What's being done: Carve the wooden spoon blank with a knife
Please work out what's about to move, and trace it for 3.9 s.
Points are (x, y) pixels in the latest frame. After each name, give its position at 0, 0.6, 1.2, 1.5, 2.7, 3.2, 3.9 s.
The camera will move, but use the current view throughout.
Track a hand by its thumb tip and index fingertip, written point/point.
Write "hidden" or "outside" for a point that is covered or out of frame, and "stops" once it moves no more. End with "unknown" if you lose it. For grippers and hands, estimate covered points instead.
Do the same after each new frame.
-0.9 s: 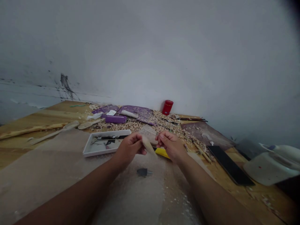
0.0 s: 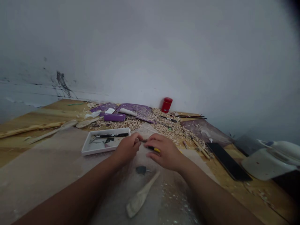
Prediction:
wooden spoon blank: (141, 197) (140, 149) (146, 135) (151, 130) (149, 129) (150, 128) (137, 133)
left hand: (140, 145)/(144, 143) (138, 136)/(138, 138) (137, 132)/(138, 136) (142, 137)/(141, 141) (147, 146)/(147, 145) (147, 144)/(147, 143) (142, 137)/(145, 141)
right hand: (147, 159)/(143, 153) (151, 151)/(149, 149) (153, 142)/(155, 142) (155, 138)/(158, 140) (155, 138)/(157, 140) (153, 139)/(155, 141) (149, 146)/(146, 138)

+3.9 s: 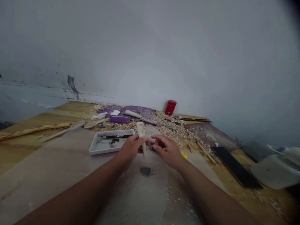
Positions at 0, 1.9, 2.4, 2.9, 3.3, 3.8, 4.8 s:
wooden spoon blank: (142, 134) (146, 136) (146, 136) (146, 136) (147, 135) (145, 135) (149, 137)
left hand: (148, 138)/(149, 142) (151, 142)/(147, 148) (151, 143)/(147, 148) (150, 139)/(150, 150) (150, 139)/(150, 149) (149, 139)/(150, 139) (150, 140)/(149, 149)

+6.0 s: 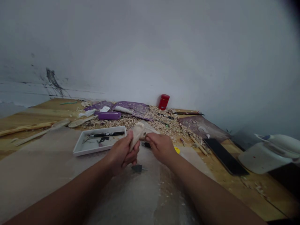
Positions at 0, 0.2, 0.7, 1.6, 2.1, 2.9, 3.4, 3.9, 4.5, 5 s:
wooden spoon blank: (136, 134) (137, 135) (140, 134) (140, 133) (142, 140) (134, 137) (130, 133) (130, 135) stops
small metal carving blade: (144, 136) (144, 138) (147, 134) (148, 133) (149, 133) (145, 136) (142, 142) (142, 142) (137, 144) (139, 146)
left hand: (131, 131)/(137, 149) (133, 133)/(139, 150) (136, 135)/(140, 149) (137, 134)/(138, 149) (140, 140)/(143, 147) (137, 135)/(139, 136) (130, 131)/(133, 133) (129, 131)/(131, 136) (128, 131)/(129, 136) (128, 130)/(127, 136)
right hand: (146, 141)/(146, 144) (147, 141)/(144, 141) (147, 140)/(148, 143) (152, 135)/(152, 140) (153, 134)/(148, 133) (146, 139)/(144, 144) (144, 146)/(146, 149) (145, 146)/(146, 148) (142, 148)/(143, 150) (142, 148)/(144, 150)

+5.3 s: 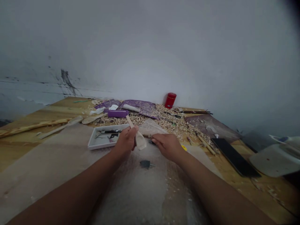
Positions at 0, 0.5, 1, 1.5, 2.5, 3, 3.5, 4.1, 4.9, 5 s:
wooden spoon blank: (138, 137) (140, 141) (139, 141) (140, 144) (140, 148) (140, 149) (139, 153) stops
small metal carving blade: (150, 139) (148, 143) (145, 147) (147, 146) (146, 152) (146, 149) (145, 153) (144, 155) (143, 151) (147, 145)
left hand: (138, 127)/(137, 134) (142, 129)/(141, 140) (141, 129)/(141, 138) (144, 131)/(143, 140) (144, 133)/(145, 143) (147, 133)/(146, 146) (149, 137)/(146, 149) (149, 138)/(146, 149) (148, 135)/(145, 148) (148, 136)/(146, 148)
right hand: (153, 141)/(153, 143) (149, 145)/(148, 147) (150, 150)/(150, 154) (150, 149)/(152, 155) (149, 155)/(152, 161) (151, 155)/(152, 161) (151, 155)/(150, 161) (150, 157)/(149, 162) (149, 153)/(145, 157) (149, 150)/(148, 155)

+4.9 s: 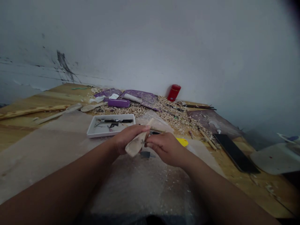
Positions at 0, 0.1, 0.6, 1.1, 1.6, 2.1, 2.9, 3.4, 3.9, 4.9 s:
wooden spoon blank: (137, 142) (138, 143) (139, 143) (138, 143) (138, 142) (139, 141) (150, 126) (151, 127) (147, 126) (145, 128)
small metal carving blade: (143, 142) (148, 136) (149, 134) (146, 138) (144, 141) (145, 142) (151, 133) (152, 132) (152, 129) (151, 129)
left hand: (150, 126)/(146, 139) (150, 127)/(147, 139) (149, 125)/(147, 139) (149, 125)/(147, 139) (149, 125)/(147, 138) (149, 126)/(148, 139) (151, 133)/(154, 133) (148, 134)/(154, 131) (146, 132)/(152, 124) (147, 126)/(151, 124)
right hand: (150, 145)/(146, 149) (151, 141)/(149, 146) (152, 140)/(151, 146) (151, 143)/(150, 149) (151, 146)/(147, 150) (153, 143)/(148, 145) (154, 135)/(150, 136) (157, 133)/(156, 137) (155, 132)/(153, 131) (154, 133)/(154, 133)

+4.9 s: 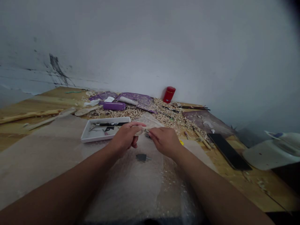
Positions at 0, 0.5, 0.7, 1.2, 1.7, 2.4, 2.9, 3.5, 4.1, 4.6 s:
wooden spoon blank: (140, 131) (144, 130) (138, 128) (144, 137) (145, 136) (146, 143) (145, 144) (141, 149) (139, 154) (139, 150)
small metal carving blade: (146, 131) (148, 134) (151, 131) (144, 136) (149, 135) (146, 134) (146, 134) (143, 138) stops
left hand: (142, 129)/(146, 126) (142, 126)/(146, 127) (141, 125)/(141, 127) (143, 128)/(142, 135) (140, 125)/(139, 131) (143, 126)/(142, 134) (143, 125)/(142, 134) (142, 125)/(140, 137) (144, 129)/(141, 140) (142, 127)/(139, 137)
right hand: (150, 135)/(150, 135) (154, 137)/(154, 138) (154, 133)/(152, 134) (151, 138)/(151, 140) (154, 136)/(152, 139) (150, 136)/(147, 138) (150, 136)/(147, 139) (148, 141)/(144, 145) (149, 142)/(148, 147) (150, 141)/(149, 145)

